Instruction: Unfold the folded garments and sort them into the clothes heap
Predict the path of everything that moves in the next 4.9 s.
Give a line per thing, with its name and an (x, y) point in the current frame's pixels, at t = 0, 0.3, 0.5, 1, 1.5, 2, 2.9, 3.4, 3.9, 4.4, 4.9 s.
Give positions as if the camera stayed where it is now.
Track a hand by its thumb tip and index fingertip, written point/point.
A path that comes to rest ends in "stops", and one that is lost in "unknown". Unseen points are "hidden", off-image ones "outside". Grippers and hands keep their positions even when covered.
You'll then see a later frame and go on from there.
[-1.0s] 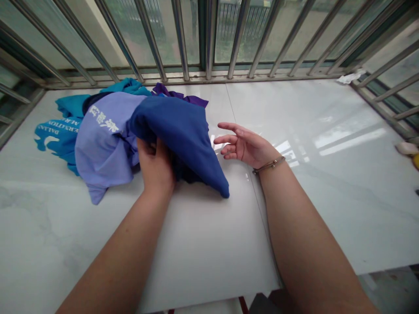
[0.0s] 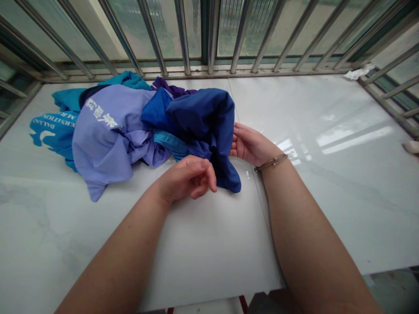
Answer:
navy blue garment: (204, 131) (204, 131) (204, 131) (189, 127) (158, 105) (167, 112) stops
left hand: (213, 159)/(214, 188) (233, 185)/(221, 200) (228, 179)/(203, 188) (226, 169)/(232, 155) (175, 127)/(170, 117) (208, 151)/(190, 169) (196, 137)/(183, 158) (175, 124)/(169, 150) (189, 129)/(175, 157) (195, 140)/(182, 167) (212, 152)/(189, 169)
right hand: (228, 128)/(225, 130) (227, 129)/(225, 129) (230, 129)/(226, 128) (236, 144)/(215, 130) (233, 136)/(217, 127) (233, 137)/(229, 139) (239, 125)/(254, 133) (268, 102)/(272, 128) (236, 128)/(250, 139) (233, 128)/(248, 139) (231, 127)/(247, 139)

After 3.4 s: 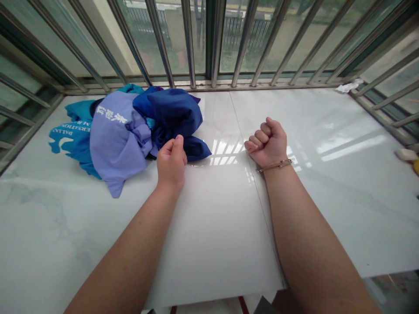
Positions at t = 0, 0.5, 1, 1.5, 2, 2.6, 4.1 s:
left hand: (184, 133)/(177, 155) (196, 137)/(183, 162) (200, 146)/(188, 171) (216, 157)/(195, 173) (215, 150)/(193, 168) (216, 152)/(201, 173) (225, 160)/(205, 176)
right hand: (265, 114)/(270, 136) (237, 136)/(250, 146) (235, 136)/(249, 146) (233, 136)/(247, 146) (233, 136)/(247, 146) (232, 136)/(245, 146) (231, 136)/(243, 145)

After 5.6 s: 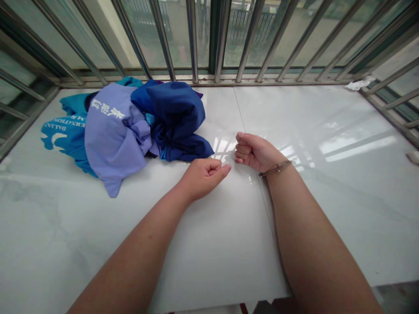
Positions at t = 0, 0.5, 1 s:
navy blue garment: (179, 120) (188, 123) (204, 164)
left hand: (228, 165)/(208, 175) (200, 148)/(194, 146) (232, 170)/(219, 169)
right hand: (237, 133)/(248, 145) (238, 133)/(247, 144) (237, 149)/(223, 134)

